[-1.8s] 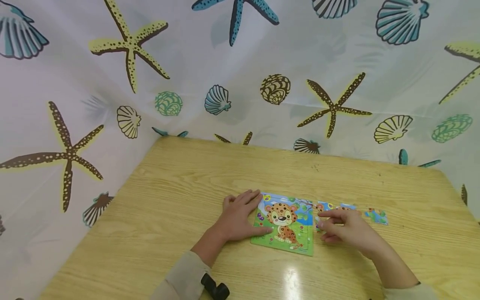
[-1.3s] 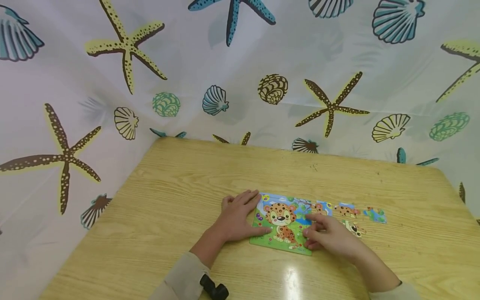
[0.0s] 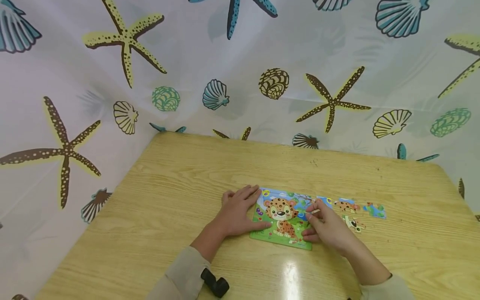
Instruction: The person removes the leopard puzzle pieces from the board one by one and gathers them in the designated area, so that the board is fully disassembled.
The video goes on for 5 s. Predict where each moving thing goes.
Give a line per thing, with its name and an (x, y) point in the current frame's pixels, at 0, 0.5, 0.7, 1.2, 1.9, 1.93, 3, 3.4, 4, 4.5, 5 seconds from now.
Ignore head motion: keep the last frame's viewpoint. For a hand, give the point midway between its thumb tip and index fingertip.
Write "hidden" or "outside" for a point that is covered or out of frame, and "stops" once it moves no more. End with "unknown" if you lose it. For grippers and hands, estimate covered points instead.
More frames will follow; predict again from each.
blue and green puzzle piece: (299, 216) (298, 221) (299, 221) (310, 224) (338, 218) (340, 218) (371, 220) (380, 223) stops
right hand: (287, 208) (285, 208) (285, 209) (296, 212) (319, 206) (321, 206) (350, 211) (357, 213) (357, 215) (357, 217) (337, 213)

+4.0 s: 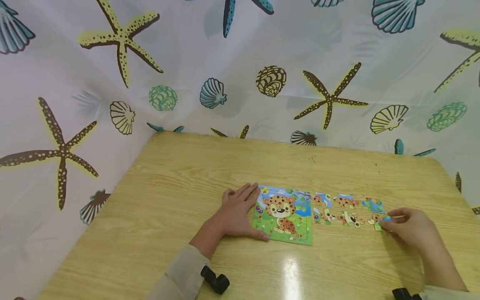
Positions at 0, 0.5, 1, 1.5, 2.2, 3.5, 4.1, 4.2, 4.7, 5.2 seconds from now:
green grass corner puzzle piece: (265, 226) (265, 226) (265, 226) (265, 226) (265, 226) (261, 224) (264, 224) (265, 223) (269, 225) (284, 227)
right hand: (356, 210) (356, 213) (336, 209) (294, 209) (256, 207) (244, 216) (247, 213) (248, 213) (258, 212) (273, 215)

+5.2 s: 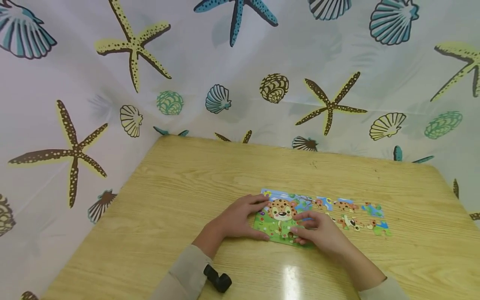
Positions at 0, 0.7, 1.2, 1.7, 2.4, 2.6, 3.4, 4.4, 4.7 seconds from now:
green grass corner puzzle piece: (286, 228) (315, 233) (323, 236) (323, 238) hidden hidden hidden hidden hidden
leopard body puzzle piece: (285, 230) (285, 230) (285, 230) (285, 230) (285, 230) (284, 230) (284, 230) (311, 233) (321, 232)
right hand: (275, 217) (299, 220) (305, 224) (304, 227) (268, 219) (267, 222) (270, 218) (296, 221) (304, 221)

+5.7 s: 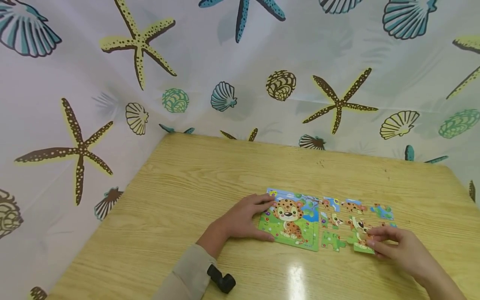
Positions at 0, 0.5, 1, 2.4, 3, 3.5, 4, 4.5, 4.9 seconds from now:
green corner puzzle piece with leopard tail: (308, 235) (308, 235) (308, 235) (308, 235) (307, 233) (306, 234) (307, 237) (324, 237) (331, 240)
right hand: (340, 230) (338, 233) (338, 230) (286, 220) (284, 224) (284, 223) (292, 220) (305, 222) (315, 226)

